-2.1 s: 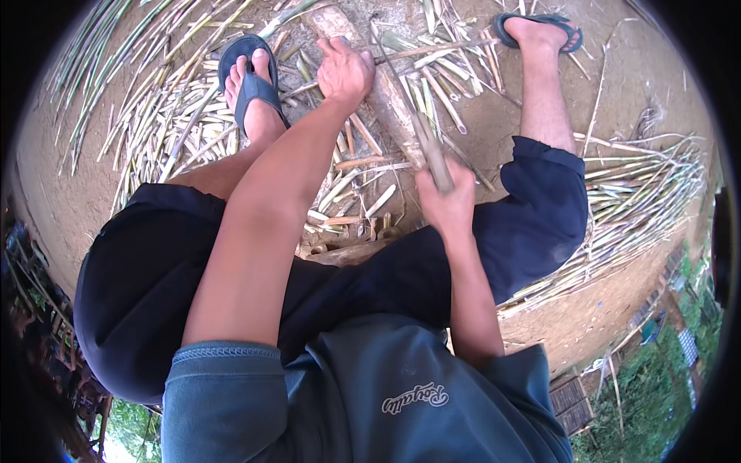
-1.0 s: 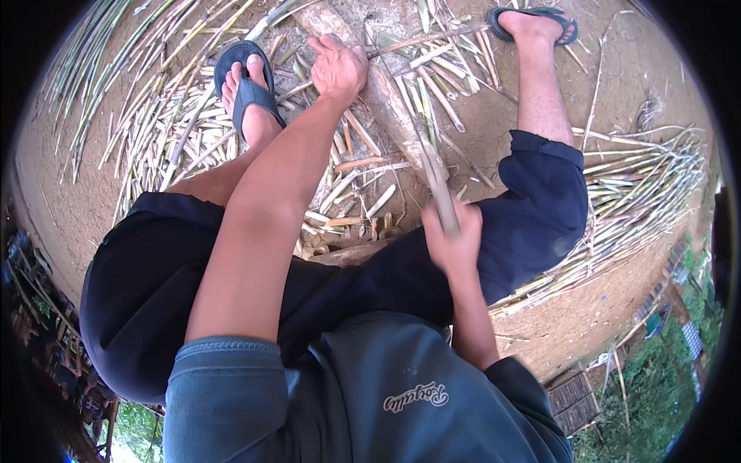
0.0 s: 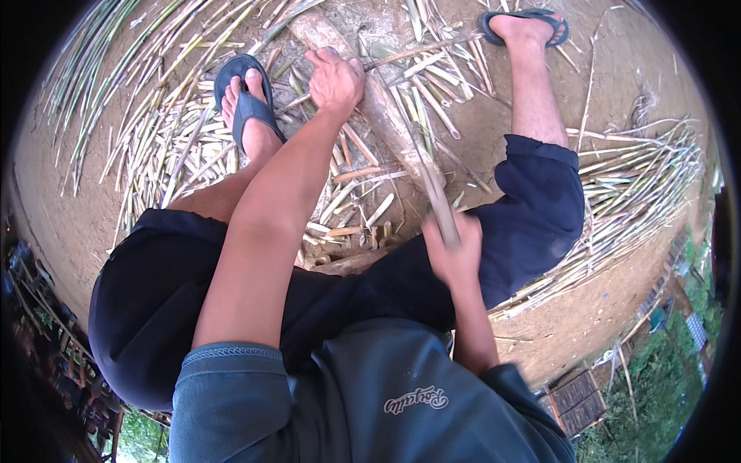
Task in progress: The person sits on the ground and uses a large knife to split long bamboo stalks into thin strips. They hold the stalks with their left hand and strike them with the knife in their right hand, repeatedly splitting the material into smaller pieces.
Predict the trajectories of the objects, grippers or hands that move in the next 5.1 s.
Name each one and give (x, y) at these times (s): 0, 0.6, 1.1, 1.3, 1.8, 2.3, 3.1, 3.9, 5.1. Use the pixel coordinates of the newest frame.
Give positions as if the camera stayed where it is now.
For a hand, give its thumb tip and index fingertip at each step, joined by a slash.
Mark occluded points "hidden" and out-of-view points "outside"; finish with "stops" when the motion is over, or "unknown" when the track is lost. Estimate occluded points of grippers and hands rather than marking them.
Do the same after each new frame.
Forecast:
hand saw with wooden handle: (426, 176) (425, 150) (432, 184) (428, 192) (503, 197) (498, 185) (539, 125) (560, 158) (563, 161)
thin brown bamboo stalk: (367, 66) (375, 65) (361, 68) (368, 67) (329, 85) (329, 85) (329, 85) (329, 85) hidden
pale green bamboo stalk with white tip: (259, 46) (259, 46) (259, 46) (259, 46) (259, 46) (271, 31) (62, 215) (203, 107) (219, 84)
left hand: (355, 60)/(324, 57) (360, 50)/(332, 47) (345, 58)/(317, 53) (354, 58)/(326, 56) (298, 24)/(275, 19) (278, 29)/(276, 21) outside (238, 73)/(222, 64) (219, 75)/(223, 59)
right hand: (430, 221)/(433, 221) (425, 195)/(428, 195) (437, 228)/(440, 225) (431, 240)/(432, 230) (493, 268)/(489, 266) (488, 250)/(483, 249) (512, 218)/(509, 210) (533, 237)/(529, 232) (529, 228)/(527, 222)

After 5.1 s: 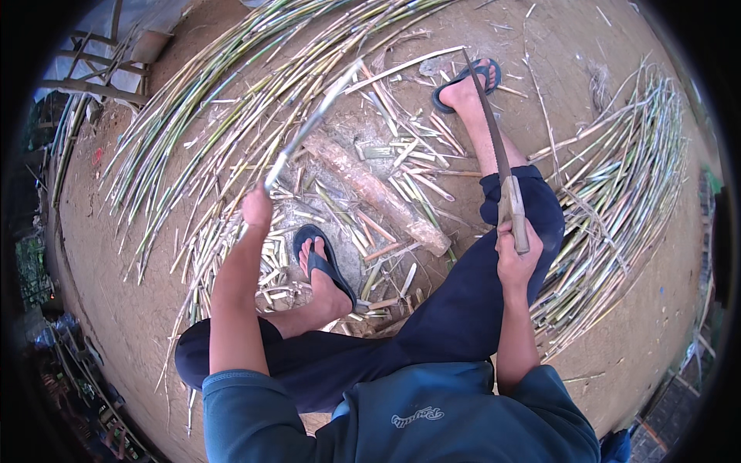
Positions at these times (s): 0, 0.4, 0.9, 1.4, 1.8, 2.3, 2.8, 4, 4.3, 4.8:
hand saw with wooden handle: (504, 168) (485, 170) (428, 209) (426, 215) (423, 225) (424, 225) (429, 219) (442, 229) (404, 197) (441, 227)
pale green bamboo stalk with white tip: (264, 194) (282, 218) (289, 235) (307, 200) (316, 206) (317, 201) stops
left hand: (262, 191)/(262, 179) (297, 208)/(287, 204) (311, 222)/(301, 220) (345, 172)/(335, 161) (353, 153)/(343, 153) (352, 157)/(351, 156) (353, 153)/(354, 152) (353, 149)/(334, 141) stops
right hand: (506, 233)/(502, 229) (488, 231)/(485, 229) (450, 248)/(451, 245) (443, 251)/(445, 245) (440, 263)/(448, 267) (441, 264)/(449, 268) (441, 255)/(448, 261) (454, 262)/(457, 265) (423, 229)/(428, 233) (451, 255)/(456, 262)

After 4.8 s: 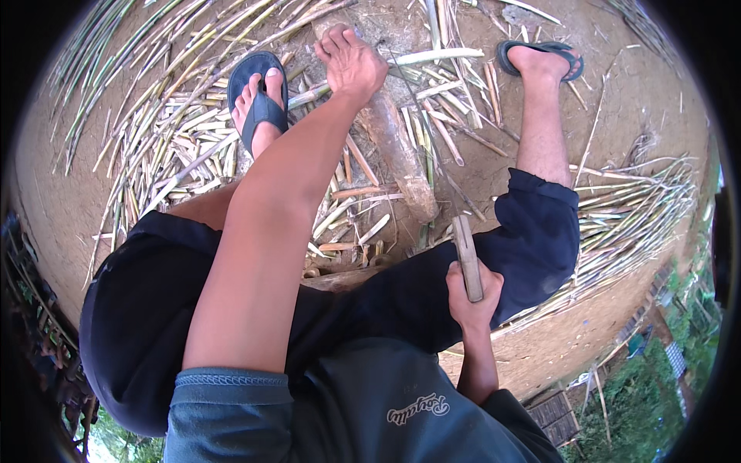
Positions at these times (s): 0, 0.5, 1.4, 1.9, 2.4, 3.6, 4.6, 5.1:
hand saw with wooden handle: (456, 213) (446, 166) (424, 131) (434, 158) (452, 193) (432, 144) (446, 192) (432, 166)
pale green bamboo stalk with white tip: (301, 100) (302, 97) (302, 88) (306, 89) (310, 87) (311, 100) (308, 81) (311, 83)
left hand: (370, 51)/(353, 33) (371, 49)/(350, 29) (324, 96)/(315, 91) (321, 100)/(316, 95) (317, 98)/(315, 93) (337, 101)/(330, 94) (328, 81)/(321, 77) (331, 81)/(324, 80)
right hand: (454, 254)/(456, 262) (449, 216)/(450, 219) (428, 174)/(431, 176) (438, 210)/(441, 216) (450, 241)/(454, 251) (429, 194)/(434, 204) (443, 241)/(448, 250) (424, 213)/(430, 219)

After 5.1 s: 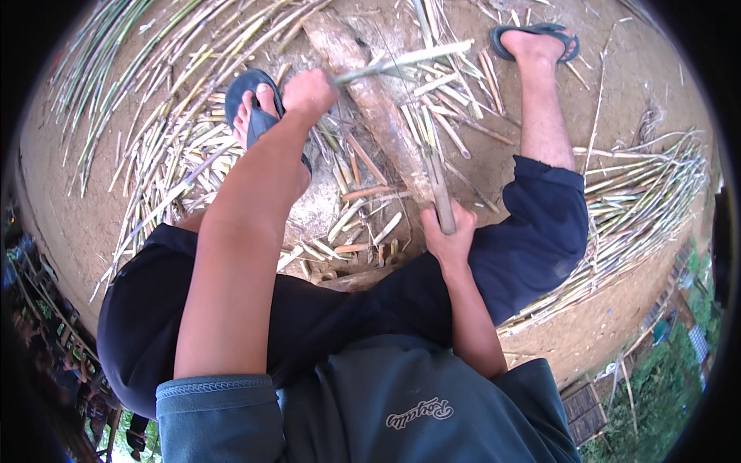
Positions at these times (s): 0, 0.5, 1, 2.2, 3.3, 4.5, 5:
hand saw with wooden handle: (431, 160) (433, 149) (439, 178) (435, 149) (422, 153) (476, 147) (492, 156)
pale green bamboo stalk with white tip: (307, 93) (309, 89) (305, 90) (296, 86) outside outside hidden
left hand: (326, 88)/(319, 88) (330, 88)/(324, 84) (324, 89)/(319, 84) (322, 79)/(307, 75) outside outside unknown
right hand: (428, 208)/(434, 213) (437, 197)/(442, 205) (439, 222)/(446, 231) (444, 200)/(446, 200) (421, 203)/(425, 207) (460, 196)/(459, 208) (469, 198)/(467, 209)

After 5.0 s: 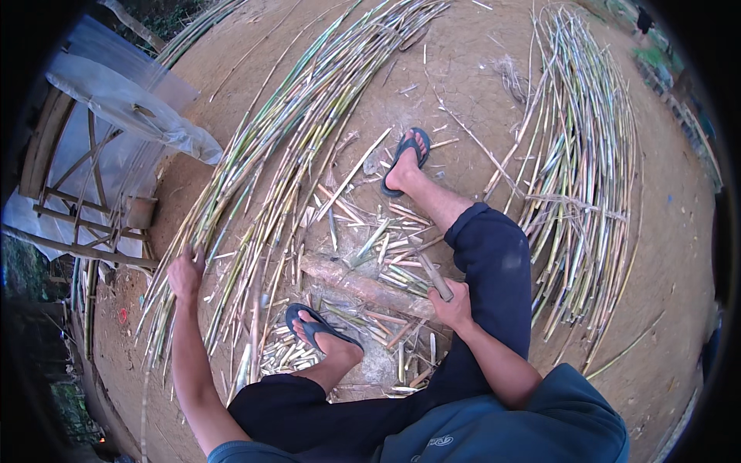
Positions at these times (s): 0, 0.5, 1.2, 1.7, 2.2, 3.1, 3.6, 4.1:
hand saw with wooden handle: (421, 257) (431, 188) (452, 198) (457, 198) (444, 203) (435, 209) (459, 208) (439, 215)
yellow-green bamboo stalk: (191, 252) (176, 321) (249, 315) (295, 306) (271, 307) (284, 340) (296, 315) (288, 331)
left hand: (198, 247)/(190, 254) (151, 449)/(147, 456) (253, 319)/(245, 311) (303, 293)/(297, 300) (276, 292)/(270, 292) (275, 354)/(265, 349) (301, 308)/(293, 301) (291, 329)/(292, 321)
right hand: (431, 288)/(439, 294) (430, 238)/(435, 243) (450, 236)/(454, 237) (459, 236)/(459, 239) (449, 240)/(451, 242) (443, 248)/(447, 250) (458, 245)/(461, 247) (441, 256)/(446, 260)

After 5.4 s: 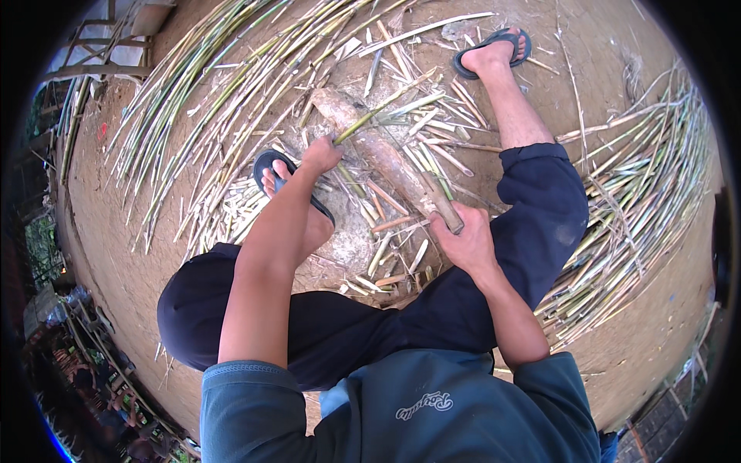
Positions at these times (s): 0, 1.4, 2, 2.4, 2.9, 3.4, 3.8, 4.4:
hand saw with wooden handle: (426, 179) (418, 171) (450, 204) (422, 169) (421, 156) (418, 161) (422, 158) (432, 177)
left hand: (341, 144)/(333, 141) (360, 112)/(359, 110) (355, 109)/(346, 105) (359, 109)/(345, 103) (346, 150)/(332, 147) (344, 152)/(334, 152) (342, 151)/(333, 155) (337, 156)/(328, 156)
right hand: (435, 218)/(440, 217) (432, 212)/(438, 216) (454, 237)/(458, 239) (434, 204)/(440, 209) (435, 192)/(443, 200) (430, 191)/(437, 196) (436, 196)/(445, 201) (431, 213)/(436, 208)

